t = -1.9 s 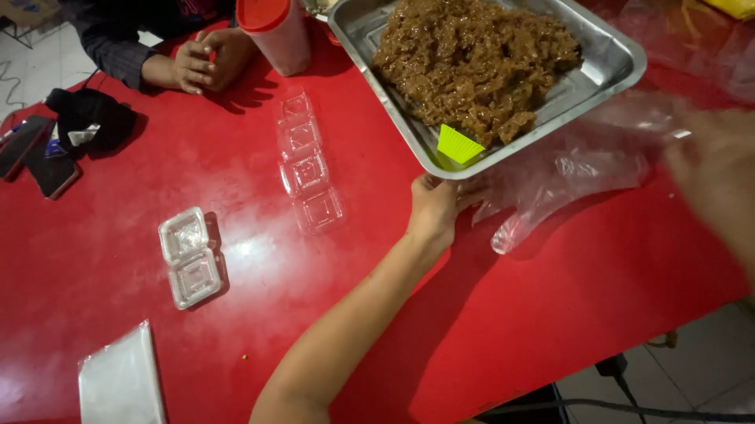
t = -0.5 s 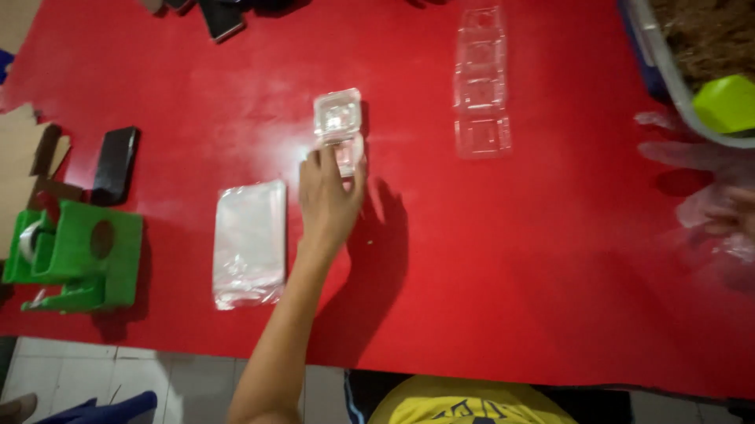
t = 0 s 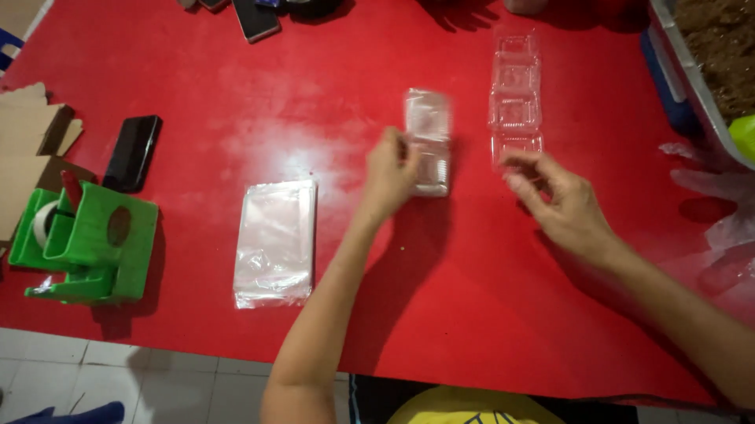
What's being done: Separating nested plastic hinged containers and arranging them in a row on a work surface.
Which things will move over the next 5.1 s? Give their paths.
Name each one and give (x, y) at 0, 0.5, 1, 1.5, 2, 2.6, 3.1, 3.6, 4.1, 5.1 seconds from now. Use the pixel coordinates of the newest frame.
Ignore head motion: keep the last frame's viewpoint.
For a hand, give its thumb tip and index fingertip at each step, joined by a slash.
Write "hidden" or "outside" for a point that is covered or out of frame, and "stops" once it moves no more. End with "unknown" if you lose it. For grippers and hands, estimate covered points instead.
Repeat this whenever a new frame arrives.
stack of clear hinged containers: (427, 143) (502, 227) (457, 215) (458, 215) (449, 204) (431, 190) (432, 192) (425, 188) (415, 179) (409, 179)
clear hinged plastic container: hidden hidden hidden hidden hidden hidden hidden (439, 176) (475, 171) (512, 190)
left hand: (416, 150)/(404, 149) (477, 213)/(512, 199) (449, 188)/(442, 161) (446, 191)/(451, 160) (443, 182)/(463, 142) (419, 169)/(437, 130) (423, 174)/(438, 135) (410, 165)/(427, 130) (405, 160)/(417, 135) (402, 155)/(409, 136)
right hand: (509, 181)/(503, 156) (534, 207)/(542, 169) (465, 295)/(467, 270) (471, 291)/(464, 271) (494, 171)/(491, 140) (464, 140)/(465, 129) (473, 143)/(475, 140) (466, 163)/(472, 150) (504, 148)/(498, 133) (532, 154)/(536, 133)

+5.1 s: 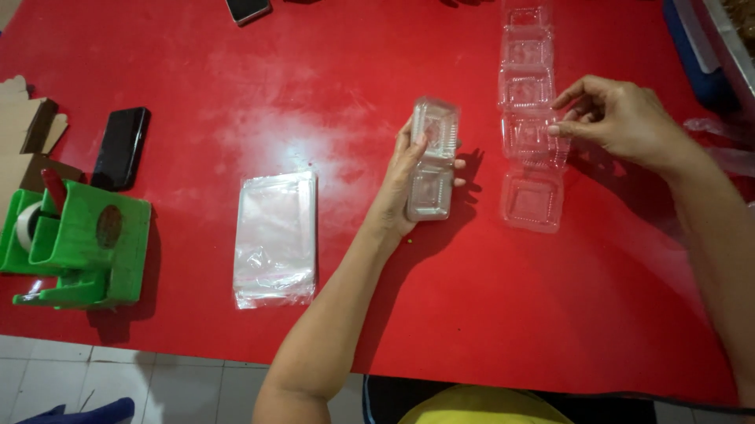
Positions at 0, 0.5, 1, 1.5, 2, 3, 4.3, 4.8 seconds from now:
stack of clear hinged containers: (433, 160) (432, 160) (430, 160) (440, 161) (460, 175) (468, 158) (474, 169) (467, 180)
clear hinged plastic container: (533, 171) (526, 158) (532, 148) (533, 140) stops
left hand: (426, 136)/(428, 119) (426, 137)/(427, 120) (423, 136)/(425, 119) (414, 132)/(450, 133) (454, 158)/(464, 125) (493, 184)/(462, 110) (490, 185)/(480, 127) (455, 160)/(463, 130)
right hand: (553, 135)/(556, 113) (542, 136)/(540, 115) (520, 162)/(520, 131) (503, 169)/(500, 140) (494, 139)/(495, 109) (496, 169)/(495, 159) (493, 179)/(494, 183) (500, 166)/(501, 175)

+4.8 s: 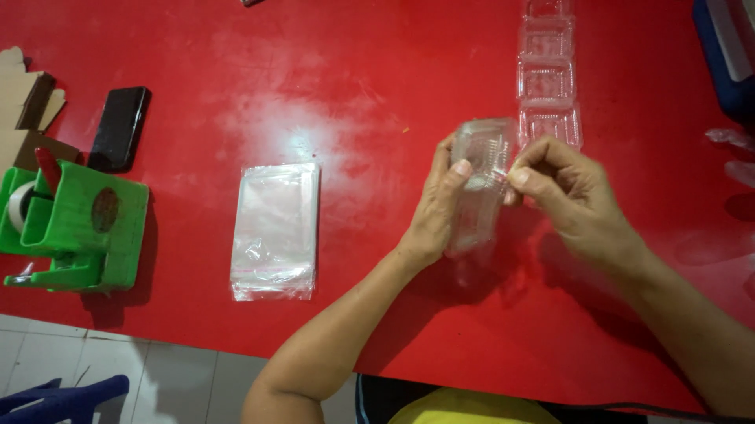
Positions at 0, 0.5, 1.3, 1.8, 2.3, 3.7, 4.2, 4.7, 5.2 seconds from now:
stack of clear hinged containers: (475, 186) (477, 190) (473, 189) (470, 185) (447, 173) stops
clear hinged plastic container: (499, 183) (506, 175) (530, 188) (527, 182) (558, 222) (562, 201) stops
row of overlapping clear containers: (547, 61) (547, 61) (547, 61) (547, 61) (547, 61) (546, 63) (550, 52) (548, 49) (551, 38)
left hand: (465, 166)/(475, 133) (494, 190)/(489, 142) (467, 181)/(491, 137) (480, 185)/(478, 140) (457, 158)/(460, 130) (454, 156)/(452, 129) (454, 152)/(450, 126) stops
right hand: (512, 174)/(512, 184) (538, 147)/(545, 114) (544, 146)/(573, 129) (552, 149)/(569, 124) (569, 182)/(569, 161) (554, 106)/(544, 83) (536, 87)/(543, 82) (539, 48)/(542, 42) (540, 41)/(547, 44)

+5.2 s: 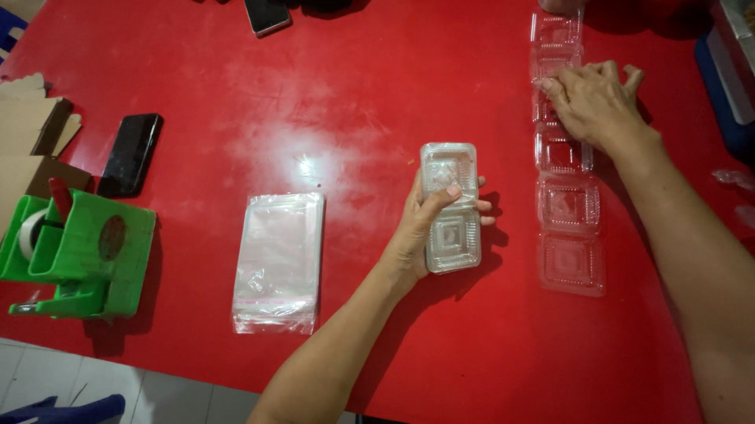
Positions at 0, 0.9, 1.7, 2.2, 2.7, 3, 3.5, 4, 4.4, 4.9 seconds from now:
stack of clear hinged containers: (451, 207) (499, 244) (501, 245) (504, 246) (499, 244) (500, 244) (502, 245) (501, 250) (506, 235) (503, 232)
clear hinged plastic container: hidden (507, 254) (509, 255) (512, 261) (507, 257) (509, 259) (508, 260) (508, 255) (526, 245) (527, 244)
row of overlapping clear containers: (557, 78) (572, 97) stops
left hand: (459, 188)/(455, 169) (508, 251)/(511, 195) (510, 248)/(513, 200) (521, 265)/(520, 202) (509, 253)/(515, 198) (511, 252)/(515, 197) (512, 254)/(517, 198) (504, 237)/(522, 198) (529, 262)/(519, 184) (536, 266)/(515, 180)
right hand: (546, 80)/(552, 81) (549, 214)/(553, 184) (552, 204)/(563, 194) (546, 215)/(567, 204) (551, 218)/(572, 211) (552, 222)/(566, 213) (554, 223)/(559, 211) (552, 225)/(564, 217) (555, 243)/(582, 213) (537, 258)/(537, 246)

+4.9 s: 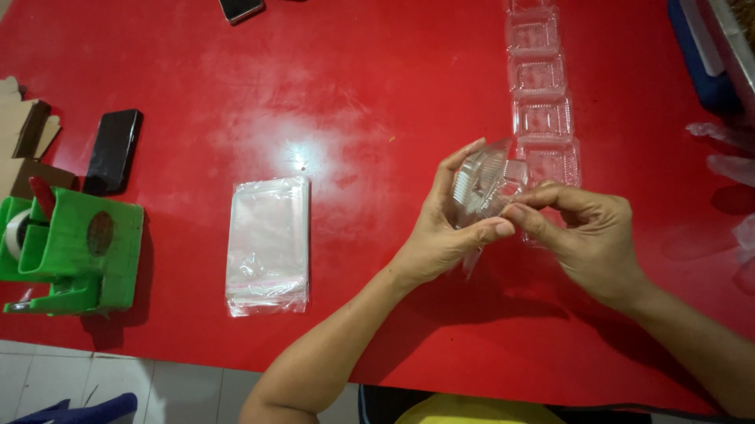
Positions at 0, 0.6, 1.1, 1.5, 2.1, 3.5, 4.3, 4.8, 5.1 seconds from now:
stack of clear hinged containers: (475, 194) (476, 197) (478, 197) (483, 203) (484, 201) (506, 220) (486, 218) stops
clear hinged plastic container: (501, 206) (503, 207) (502, 209) (508, 206) (503, 210) (516, 232) (520, 208) (518, 221) (519, 223)
left hand: (507, 223)/(485, 143) (513, 236)/(489, 145) (512, 236)/(489, 148) (519, 229)/(493, 155) (513, 228)/(491, 151) (504, 222)/(512, 175) (492, 204)/(447, 138) (502, 213)/(475, 141) (500, 213)/(477, 142)
right hand: (512, 219)/(512, 207) (516, 219)/(515, 211) (516, 220)/(510, 206) (521, 214)/(515, 210) (517, 217)/(516, 213) (520, 219)/(526, 224) (538, 199)/(541, 202) (518, 210)/(514, 198) (518, 212)/(513, 199)

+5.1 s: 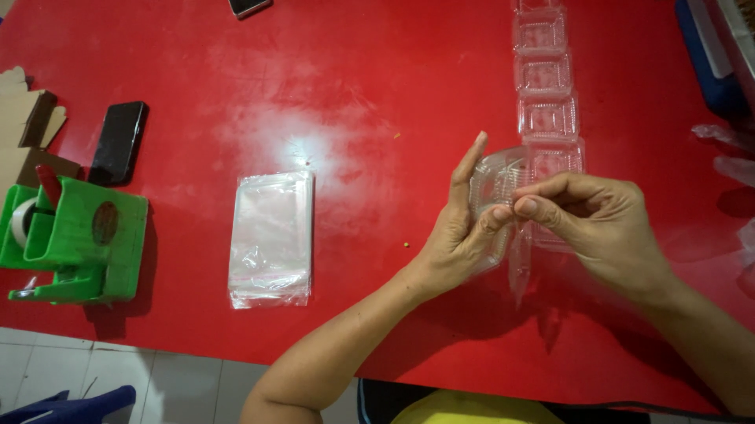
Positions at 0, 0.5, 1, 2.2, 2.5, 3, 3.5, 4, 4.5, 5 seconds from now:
stack of clear hinged containers: (493, 210) (495, 221) (492, 220) (490, 220) (488, 206) (484, 201) (461, 190) (478, 222) stops
clear hinged plastic container: (523, 220) (512, 238) (510, 240) (507, 239) (507, 230) (506, 215) (521, 205) (527, 216) stops
left hand: (505, 209)/(483, 138) (497, 205)/(486, 135) (495, 216)/(485, 135) (493, 217)/(487, 136) (512, 234)/(484, 140) (517, 237)/(476, 147) (470, 205)/(498, 179) (504, 213)/(503, 181) (499, 211)/(508, 196) (497, 213)/(505, 196)
right hand: (522, 209)/(517, 196) (522, 211)/(526, 191) (544, 171)/(553, 154) (543, 183)/(542, 164) (548, 194)/(545, 184) (529, 218)/(521, 205) (561, 175)/(565, 185) (526, 215)/(526, 194) (520, 222)/(519, 201) (513, 231)/(516, 206)

